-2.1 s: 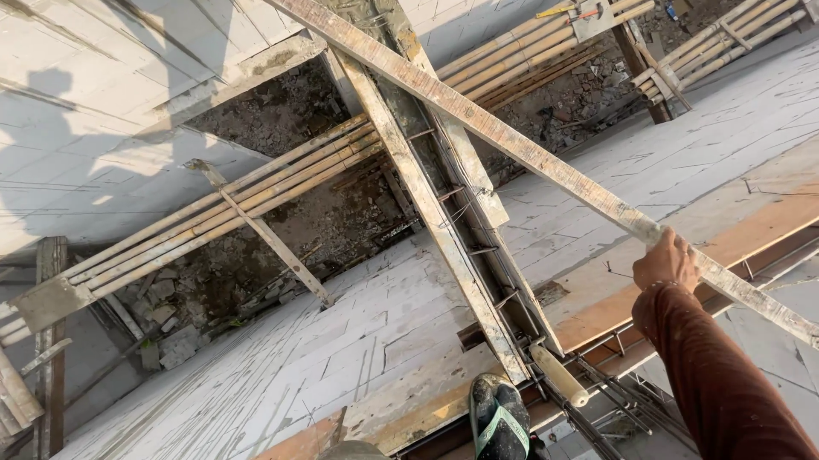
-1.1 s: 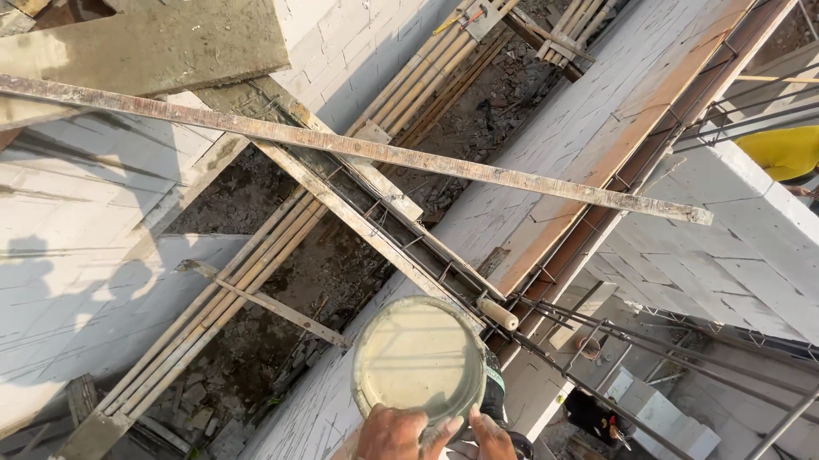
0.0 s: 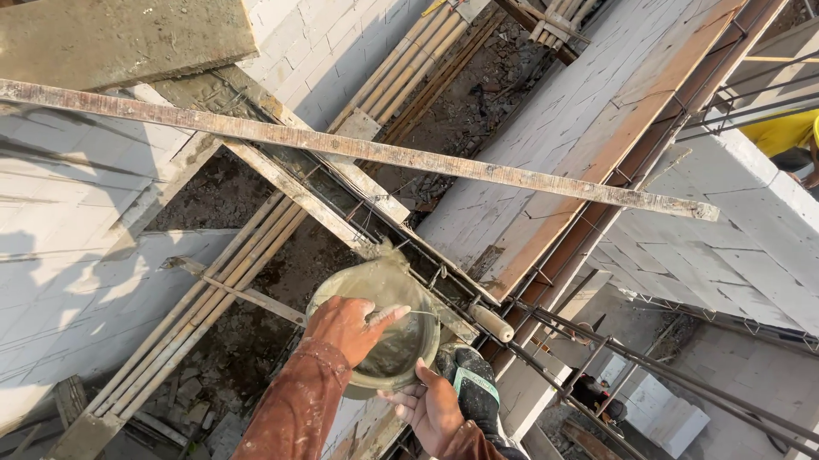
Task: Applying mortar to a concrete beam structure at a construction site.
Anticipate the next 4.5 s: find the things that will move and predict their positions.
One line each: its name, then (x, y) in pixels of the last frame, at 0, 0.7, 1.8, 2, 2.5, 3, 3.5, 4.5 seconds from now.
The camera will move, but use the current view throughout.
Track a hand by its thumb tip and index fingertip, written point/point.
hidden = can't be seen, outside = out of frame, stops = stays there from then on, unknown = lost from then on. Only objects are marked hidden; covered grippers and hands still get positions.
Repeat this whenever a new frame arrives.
mortar-coated plastic bucket: (377, 326) (397, 310) (404, 328) (410, 326) (408, 323) (394, 323) (294, 263) (413, 283)
wooden-handled trowel: (479, 314) (479, 314) (482, 297) (472, 290) (480, 316) stops
left hand: (404, 312)/(366, 323) (439, 315)/(402, 312) (356, 361)/(371, 369) (361, 360)/(376, 368) (386, 357)/(381, 392) (341, 355)/(370, 340) (237, 292)/(268, 268) (376, 309)/(354, 310)
right hand: (423, 363)/(400, 375) (438, 357)/(413, 363) (466, 306)/(479, 297) (462, 288)/(474, 294) (411, 356)/(429, 334) (395, 331)/(407, 321) (322, 246)/(337, 233) (488, 269)/(494, 272)

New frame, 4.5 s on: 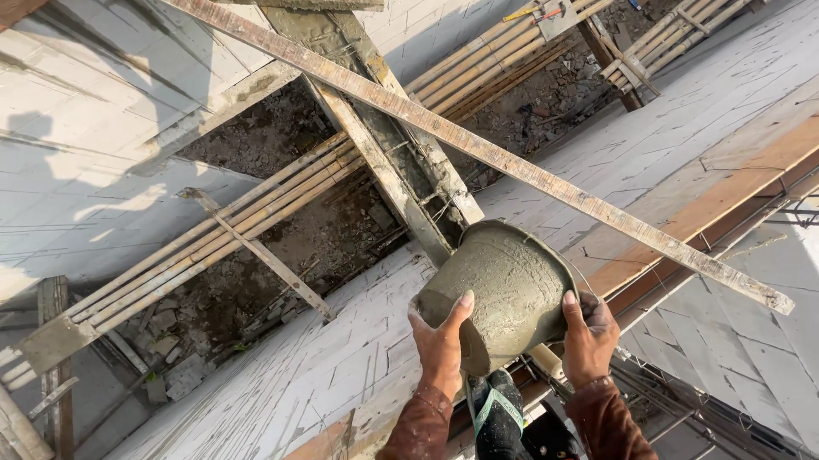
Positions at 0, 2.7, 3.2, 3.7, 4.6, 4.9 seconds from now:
mortar-coated bucket with orange patches: hidden hidden hidden (396, 447) (461, 343) (437, 306)
right hand: (574, 308)/(573, 313) outside (431, 435)/(436, 424) outside (472, 366)/(466, 376) (452, 311)/(451, 306)

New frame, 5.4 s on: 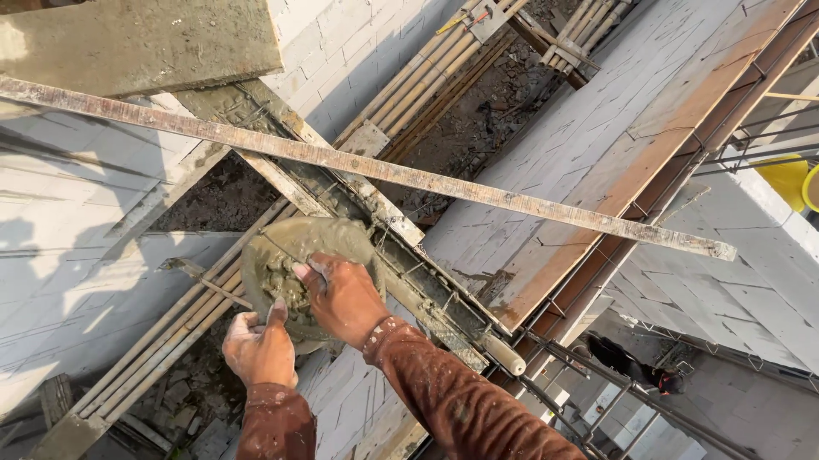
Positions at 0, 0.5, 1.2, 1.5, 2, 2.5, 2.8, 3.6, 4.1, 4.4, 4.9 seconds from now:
mortar-coated bucket with orange patches: (311, 279) (303, 244) (390, 330) (426, 338) (424, 337) (415, 331) (404, 321) (358, 387) outside outside outside
wooden-handled trowel: (490, 344) (490, 344) (490, 344) (490, 344) (490, 344) (490, 344) (490, 344) (501, 340) (478, 384) outside outside
left hand: (281, 301)/(275, 315) (310, 246)/(295, 259) (415, 326)/(406, 342) (459, 338)/(447, 357) (453, 337)/(441, 354) (451, 342)/(437, 362) (396, 333)/(392, 358) (334, 434)/(327, 429) outside outside outside
right hand: (302, 271)/(316, 262) (356, 195)/(359, 218) (475, 282)/(468, 305) (518, 288)/(510, 310) (506, 288)/(497, 313) (499, 293)/(491, 316) (435, 362)/(429, 356) (526, 375)/(528, 365) (518, 454)/(523, 412) outside outside

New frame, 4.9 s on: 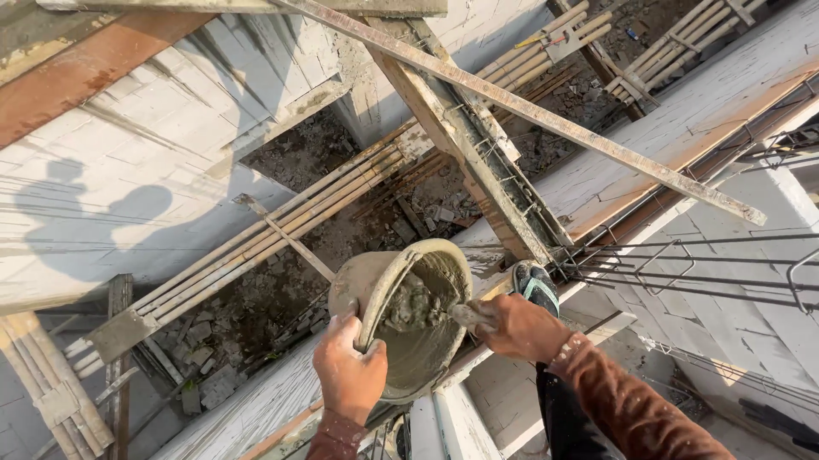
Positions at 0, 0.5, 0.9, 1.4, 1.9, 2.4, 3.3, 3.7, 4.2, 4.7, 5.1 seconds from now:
mortar-coated bucket with orange patches: (402, 319) (447, 338) (509, 302) (462, 263) (442, 301) (441, 311) (429, 304) (428, 304) (428, 314) (411, 326) (456, 277)
wooden-handled trowel: (454, 313) (470, 359) (553, 360) (581, 304) (570, 352) (521, 319) (586, 315) (579, 322) (568, 323) (559, 335) (503, 270)
left hand: (380, 340)/(364, 319) (402, 342)/(404, 316) (476, 307)/(470, 299) (435, 281)/(430, 270) (417, 324)/(410, 308) (403, 330)/(396, 314) (396, 330)/(391, 312) (398, 330)/(392, 312) (395, 338)/(387, 317) (384, 347)/(379, 321) (427, 302)/(417, 282)
right hand: (487, 332)/(483, 322) (483, 393)/(469, 377) (558, 416)/(547, 393) (569, 319)/(577, 327) (572, 394)/(579, 385) (534, 375)/(534, 363) (571, 336)/(582, 331) (564, 345)/(576, 338) (554, 359)/(561, 365) (563, 383)/(571, 369) (528, 320)/(504, 282)

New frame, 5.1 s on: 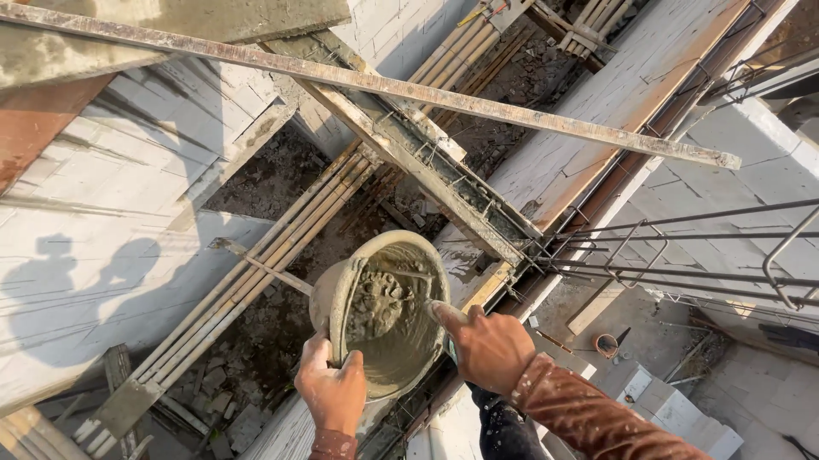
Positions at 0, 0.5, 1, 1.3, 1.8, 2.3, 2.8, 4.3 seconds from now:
mortar-coated bucket with orange patches: (381, 314) (376, 324) (399, 284) (358, 305) (315, 349) (330, 352) (339, 347) (339, 307)
wooden-handled trowel: (425, 296) (393, 345) (499, 347) (541, 310) (531, 283) (530, 288) (510, 298) (374, 322)
left hand: (354, 352)/(340, 332) (336, 361)/(326, 347) (377, 319)/(367, 304) (339, 348)/(331, 342) (305, 400)/(285, 389) (318, 398)/(298, 388) (325, 395)/(305, 383) (306, 361)/(291, 348)
right hand: (471, 337)/(438, 302) (441, 369)/(422, 346) (556, 403)/(542, 376) (563, 345)/(561, 330) (547, 306)/(551, 291) (537, 317)/(548, 295) (528, 305)/(530, 293) (425, 338)/(401, 316)

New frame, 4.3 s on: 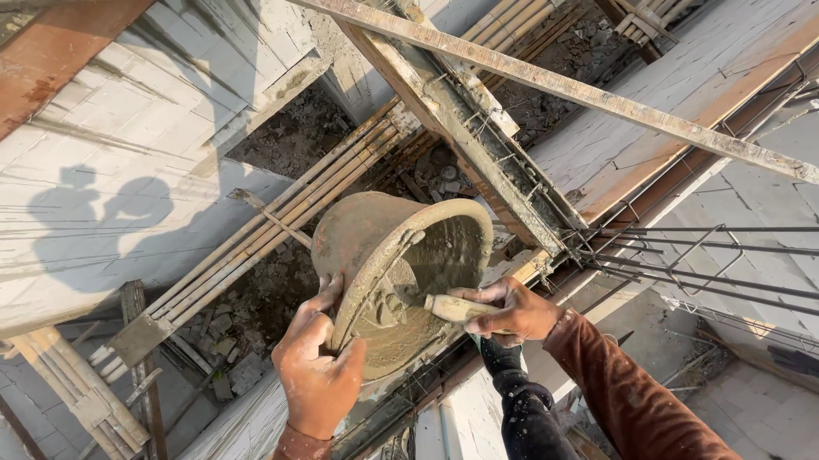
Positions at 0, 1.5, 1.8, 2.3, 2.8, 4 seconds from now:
mortar-coated bucket with orange patches: (401, 284) (405, 307) (416, 294) (444, 255) (467, 235) (435, 273)
wooden-handled trowel: (422, 302) (536, 351) (439, 332) (484, 273) (479, 301) (469, 273)
left hand: (359, 334)/(345, 318) (382, 341)/(380, 328) (394, 335)/(383, 335) (401, 328)/(383, 340) (422, 286)/(414, 277) (406, 330)/(388, 338)
right hand: (474, 330)/(450, 300) (573, 423)/(567, 374) (485, 377)/(450, 337) (522, 306)/(507, 283) (532, 369)/(510, 325) (505, 335)/(476, 286)

